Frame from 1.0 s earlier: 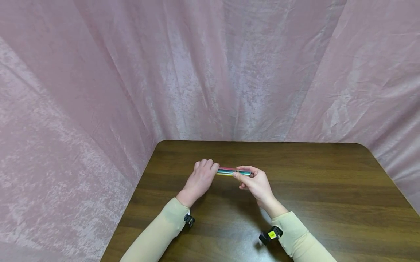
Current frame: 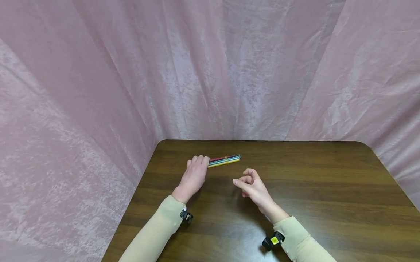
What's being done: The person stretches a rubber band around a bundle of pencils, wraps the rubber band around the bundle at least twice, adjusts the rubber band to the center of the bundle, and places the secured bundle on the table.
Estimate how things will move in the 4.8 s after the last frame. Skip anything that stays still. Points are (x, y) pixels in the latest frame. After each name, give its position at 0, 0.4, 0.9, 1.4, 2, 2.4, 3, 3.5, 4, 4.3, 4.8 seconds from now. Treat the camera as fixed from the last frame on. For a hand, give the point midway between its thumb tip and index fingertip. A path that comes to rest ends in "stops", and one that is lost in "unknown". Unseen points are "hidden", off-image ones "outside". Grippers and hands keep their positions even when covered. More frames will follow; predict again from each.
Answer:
bundle of colored pencils: (218, 162) (224, 171) (230, 172) (232, 175) (232, 178) (232, 178) (235, 181) (234, 180) (237, 183) stops
yellow rubber band: (226, 159) (233, 171) (240, 173) (243, 175) (244, 178) (242, 178) (241, 179) (239, 181) stops
left hand: (204, 165) (209, 169) (214, 170) (218, 175) (220, 177) (220, 178) (225, 180) (220, 180) (228, 184) (223, 182) (228, 183)
right hand: (236, 177) (238, 169) (243, 175) (244, 176) (241, 178) (239, 177) (238, 183) (244, 183) (237, 184) (242, 185) (235, 187)

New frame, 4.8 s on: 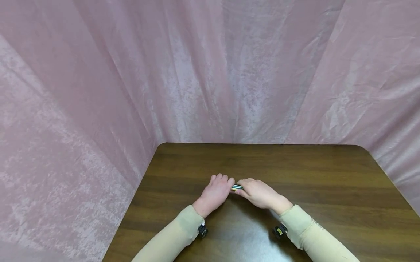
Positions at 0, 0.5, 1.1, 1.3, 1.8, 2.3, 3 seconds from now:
bundle of colored pencils: (237, 187) (236, 187) (239, 189) (241, 188) (244, 190) (246, 185) (249, 184)
yellow rubber band: (238, 186) (237, 188) (242, 189) (242, 188) (245, 190) (247, 185) (249, 184)
left hand: (227, 186) (225, 189) (230, 189) (231, 189) (233, 190) (234, 186) (237, 186)
right hand: (235, 189) (241, 192) (241, 192) (241, 191) (241, 191) (250, 188) (256, 184)

